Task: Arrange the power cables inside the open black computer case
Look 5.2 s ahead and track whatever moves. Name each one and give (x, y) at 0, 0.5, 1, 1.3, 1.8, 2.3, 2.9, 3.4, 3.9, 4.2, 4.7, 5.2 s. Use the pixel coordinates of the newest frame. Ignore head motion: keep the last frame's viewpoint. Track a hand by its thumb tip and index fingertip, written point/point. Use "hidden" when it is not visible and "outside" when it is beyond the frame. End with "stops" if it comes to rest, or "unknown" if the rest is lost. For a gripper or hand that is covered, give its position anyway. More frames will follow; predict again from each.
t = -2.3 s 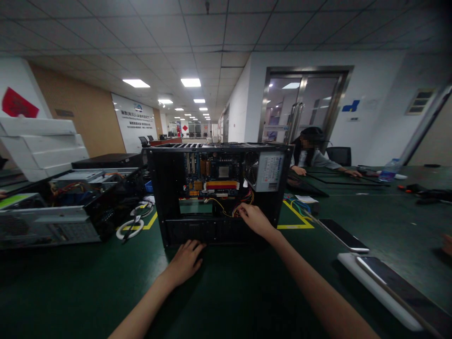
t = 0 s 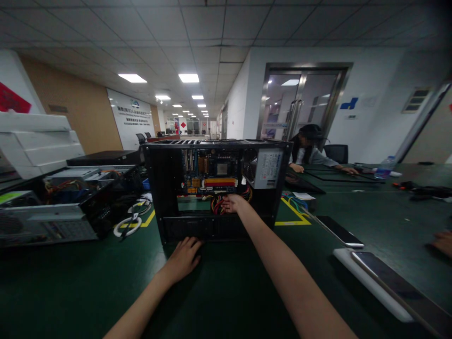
bundle of red, yellow and black power cables: (223, 204) (223, 205) (223, 205) (223, 205) (223, 204) (233, 205) (239, 204) stops

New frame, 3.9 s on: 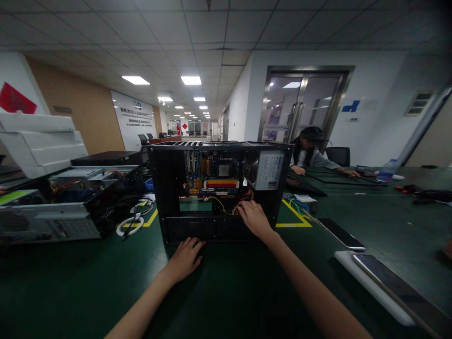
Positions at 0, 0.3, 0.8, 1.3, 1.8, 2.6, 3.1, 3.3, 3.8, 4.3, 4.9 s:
bundle of red, yellow and black power cables: (239, 203) (241, 201) (240, 201) (240, 201) (240, 201) (241, 201) (224, 206) stops
right hand: (239, 208)/(239, 208) (222, 205)/(221, 207) (217, 215)/(216, 215) unknown

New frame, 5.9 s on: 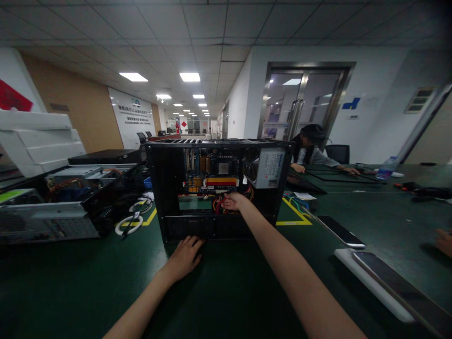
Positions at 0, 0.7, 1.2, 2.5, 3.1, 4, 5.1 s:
bundle of red, yellow and black power cables: (224, 204) (241, 203) (240, 202) (240, 198) (240, 200) (240, 199) (223, 204)
right hand: (225, 196)/(223, 197) (250, 200)/(248, 202) (255, 216)/(253, 217) (220, 207)/(219, 209) (217, 218)/(215, 218) (218, 219)/(217, 221) (226, 196)/(226, 197)

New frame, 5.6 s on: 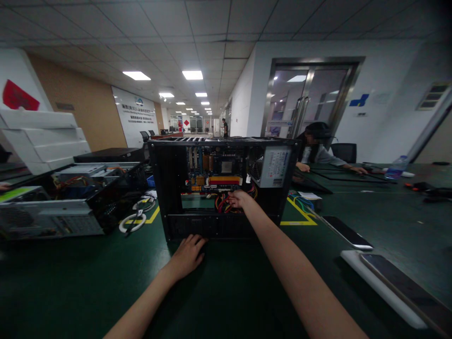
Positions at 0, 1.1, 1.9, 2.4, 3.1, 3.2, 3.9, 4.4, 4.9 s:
bundle of red, yellow and black power cables: (226, 202) (227, 202) (227, 203) (227, 204) (242, 202) stops
right hand: (229, 194)/(229, 195) (229, 194)/(229, 194) (229, 194)/(229, 194) (230, 194)/(229, 196) (251, 199)/(249, 201) (257, 204)/(255, 206) (261, 223)/(255, 213) (260, 214)/(256, 213) (228, 201)/(226, 204)

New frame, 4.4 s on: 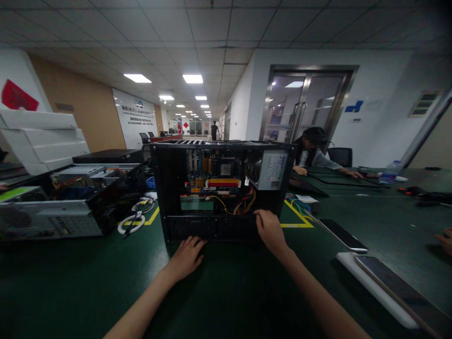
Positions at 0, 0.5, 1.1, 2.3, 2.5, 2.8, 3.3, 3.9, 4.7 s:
bundle of red, yellow and black power cables: (242, 203) (239, 202) (242, 201) (241, 201) (239, 201) (227, 206) stops
right hand: (258, 216)/(254, 215) (227, 203)/(225, 206) (218, 215)/(218, 216) (219, 216)/(218, 217) (216, 212)/(219, 212) (222, 203)/(226, 204) (227, 197)/(228, 198) stops

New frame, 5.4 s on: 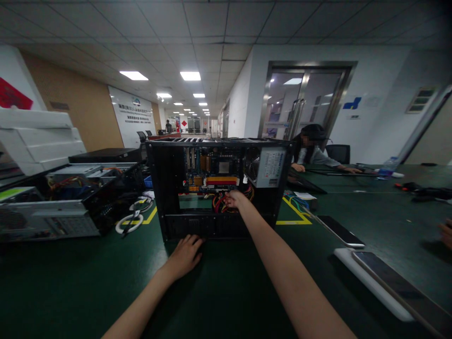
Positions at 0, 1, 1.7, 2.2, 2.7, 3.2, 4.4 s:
bundle of red, yellow and black power cables: (224, 202) (224, 202) (224, 202) (224, 203) (232, 203) (238, 202) (240, 202)
right hand: (227, 195)/(227, 194) (227, 196)/(228, 193) (227, 195)/(227, 194) (226, 195)/(228, 194) (228, 197)/(227, 199) (244, 198)/(241, 199) (254, 225)/(247, 212)

